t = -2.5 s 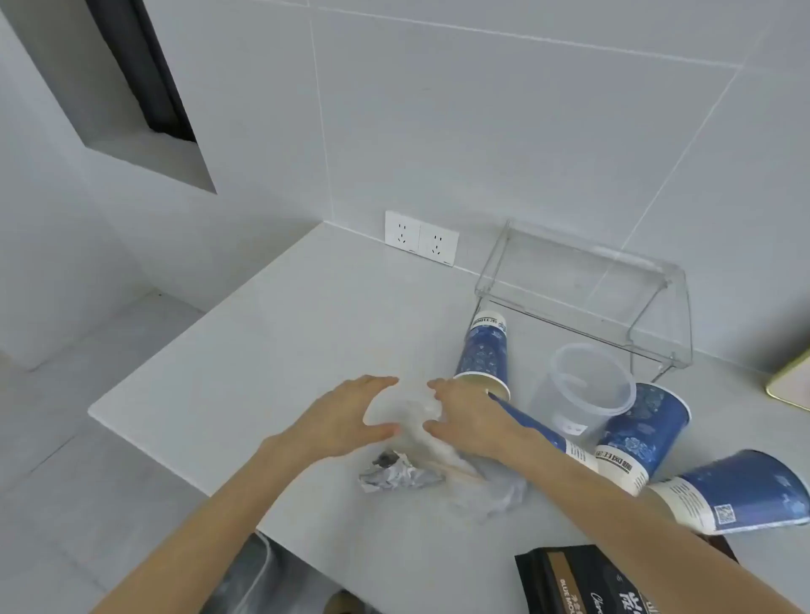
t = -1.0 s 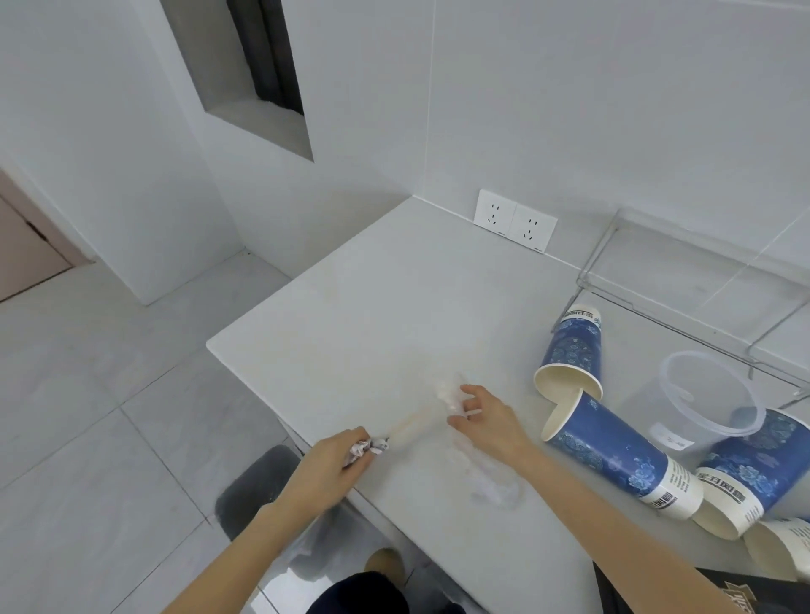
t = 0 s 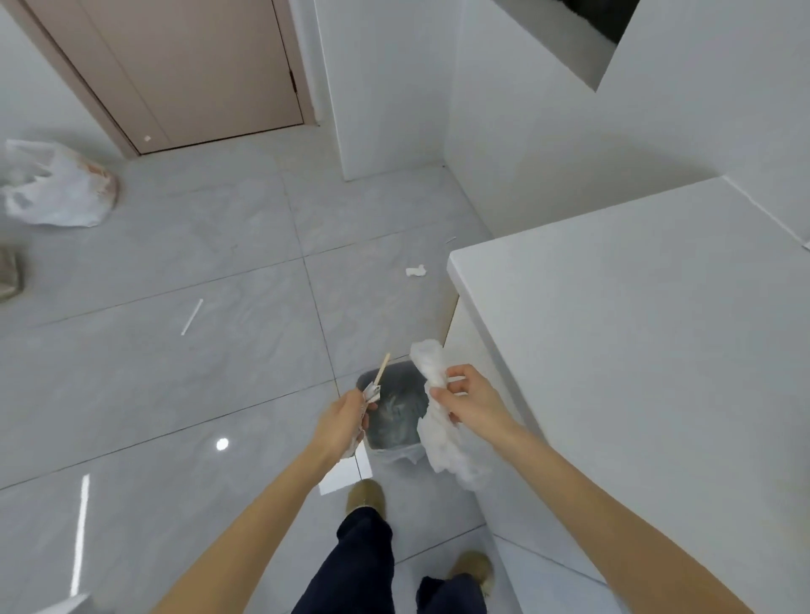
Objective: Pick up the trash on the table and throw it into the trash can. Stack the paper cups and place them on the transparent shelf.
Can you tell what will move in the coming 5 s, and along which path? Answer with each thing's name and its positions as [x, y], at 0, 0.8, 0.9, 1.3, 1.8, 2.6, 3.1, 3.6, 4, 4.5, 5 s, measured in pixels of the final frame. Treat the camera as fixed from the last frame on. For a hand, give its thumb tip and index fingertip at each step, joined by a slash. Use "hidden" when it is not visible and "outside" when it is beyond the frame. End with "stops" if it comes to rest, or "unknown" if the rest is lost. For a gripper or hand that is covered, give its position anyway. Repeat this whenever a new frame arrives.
crumpled wrapper with wooden stick: [371, 394] [364, 390] [371, 397] [384, 411] [382, 411] [379, 404] [379, 404] hidden hidden hidden hidden
crumpled translucent plastic bag: [439, 418] [399, 404] [399, 407] [407, 416] [394, 407] [398, 412] [398, 412] [398, 412] hidden hidden hidden
left hand: [356, 393]/[372, 412] [369, 381]/[372, 387] [373, 388]/[375, 392] [386, 407]/[385, 410] [388, 407]/[380, 406] [368, 370]/[360, 339] [403, 304]/[399, 258] [652, 358]/[660, 287] outside outside outside
right hand: [427, 382]/[441, 370] [392, 381]/[402, 379] [393, 387]/[402, 385] [403, 403]/[411, 400] [401, 411]/[407, 406] [383, 379]/[397, 347] [423, 318]/[446, 275] [680, 378]/[728, 325] outside outside outside

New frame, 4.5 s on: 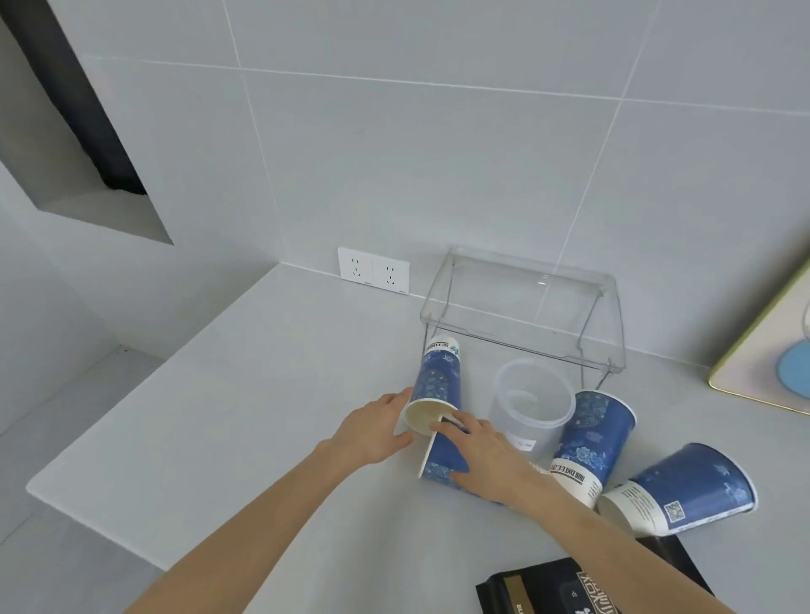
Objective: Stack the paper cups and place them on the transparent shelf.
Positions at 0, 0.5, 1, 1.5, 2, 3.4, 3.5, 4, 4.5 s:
blue paper cup: [437, 384] [443, 378] [394, 378] [397, 406] [393, 410] [438, 297] [445, 276] [468, 223] [469, 229]
blue paper cup: [458, 462] [464, 459] [426, 411] [429, 279] [390, 364] [440, 259] [447, 237] [473, 183] [474, 196]
left hand: [417, 429]/[413, 382] [414, 383]/[431, 362] [391, 358]/[413, 348] [379, 347]/[395, 347] [364, 346]/[382, 356] [425, 280]/[422, 252] [435, 251]/[431, 226] [463, 206]/[453, 189] [460, 226]/[452, 199]
right hand: [453, 466]/[429, 419] [460, 461]/[439, 426] [443, 407]/[452, 381] [453, 279]/[459, 250] [423, 361]/[420, 357] [456, 287]/[465, 256] [466, 259]/[475, 227] [483, 206]/[495, 188] [480, 224]/[498, 203]

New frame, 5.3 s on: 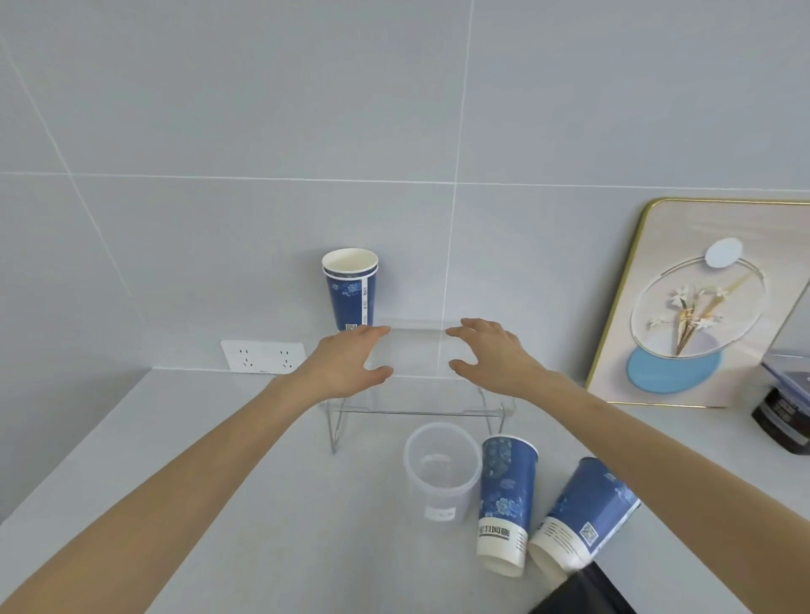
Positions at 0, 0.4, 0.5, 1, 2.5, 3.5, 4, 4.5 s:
blue paper cup: [506, 500] [506, 500] [506, 500] [508, 493] [536, 442] [407, 362] [407, 316] [399, 306]
blue paper cup: [586, 513] [586, 513] [586, 513] [586, 511] [573, 389] [411, 309] [407, 281] [399, 276]
left hand: [394, 366]/[391, 324] [476, 414]/[461, 370] [500, 427]/[482, 383] [544, 505]/[511, 454] [569, 487]/[514, 431] [418, 402]/[373, 351] [399, 351]/[385, 319] [390, 338]/[381, 311]
right hand: [454, 358]/[449, 324] [546, 404]/[534, 370] [560, 421]/[546, 388] [593, 469]/[585, 444] [583, 378]/[548, 372] [415, 372]/[432, 315] [406, 328]/[431, 288] [396, 318]/[420, 284]

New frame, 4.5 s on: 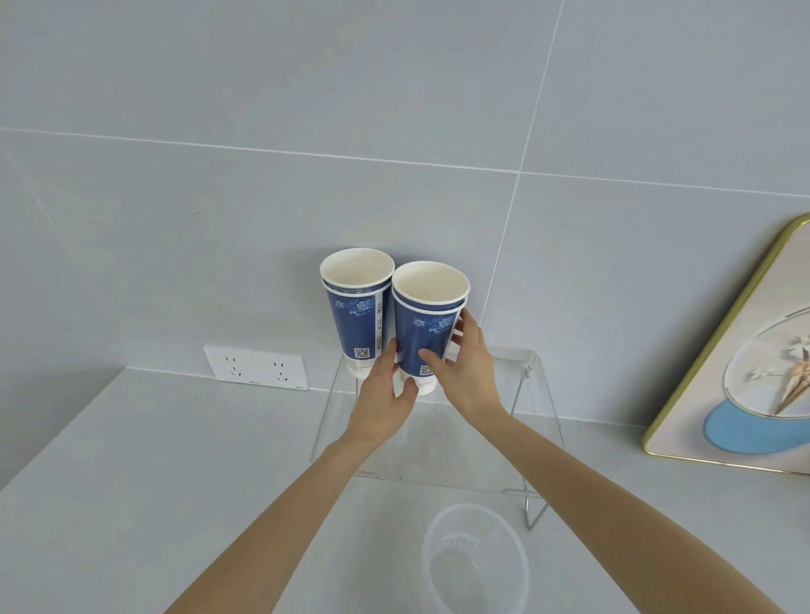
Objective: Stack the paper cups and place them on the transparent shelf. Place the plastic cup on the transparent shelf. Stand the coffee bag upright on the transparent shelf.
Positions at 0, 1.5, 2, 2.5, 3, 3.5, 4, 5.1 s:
clear plastic cup: [473, 566] [473, 566] [466, 580] [440, 613] [381, 421] [362, 393] stops
left hand: [412, 376]/[401, 336] [437, 487]/[439, 433] outside/[449, 574] outside/[422, 558] [335, 406]/[343, 380] [322, 387]/[331, 371] [327, 395]/[338, 356] outside
right hand: [421, 351]/[455, 305] [472, 471]/[460, 422] outside/[484, 586] [492, 589]/[470, 566] [426, 402]/[406, 388] [395, 386]/[382, 377] [397, 412]/[377, 359] outside

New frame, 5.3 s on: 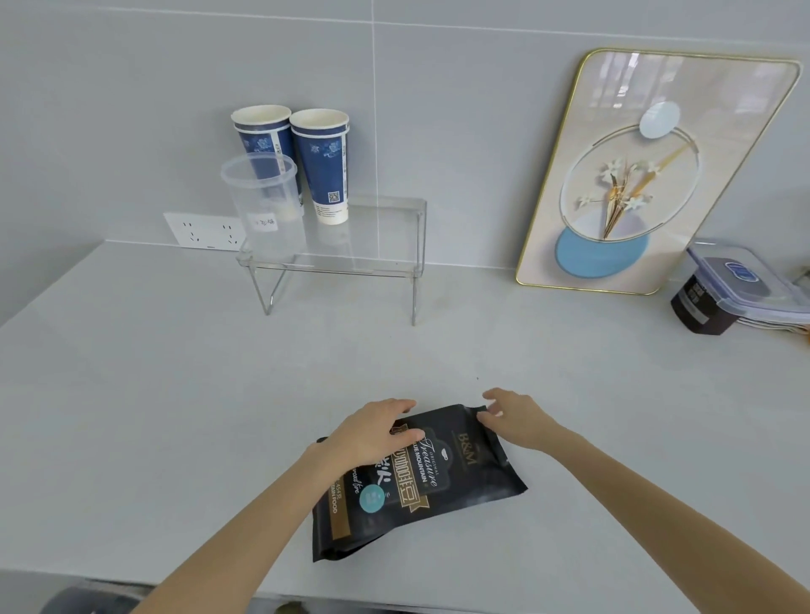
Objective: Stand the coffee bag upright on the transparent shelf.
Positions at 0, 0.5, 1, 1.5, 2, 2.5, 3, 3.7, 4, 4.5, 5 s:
black coffee bag: [413, 476] [407, 466] [348, 359] [300, 320] [306, 310] [310, 302] [316, 303] [314, 311] [315, 288] [335, 150] [369, 133]
left hand: [424, 430]/[418, 400] [408, 412]/[405, 416] [311, 353]/[309, 354] [271, 304]/[266, 308] [279, 288]/[277, 293] [279, 280]/[280, 280] [292, 292]/[282, 269] [289, 293]/[279, 292] [289, 262]/[276, 264] [308, 121]/[294, 116] [343, 86]/[343, 87]
right hand: [479, 413]/[482, 402] [468, 388]/[464, 395] [327, 270]/[327, 273] [294, 264]/[291, 254] [348, 290]/[351, 300] [358, 279]/[347, 275] [344, 288]/[356, 272] [340, 285]/[339, 270] [350, 253]/[346, 236] [379, 113]/[375, 95] [400, 102]/[398, 96]

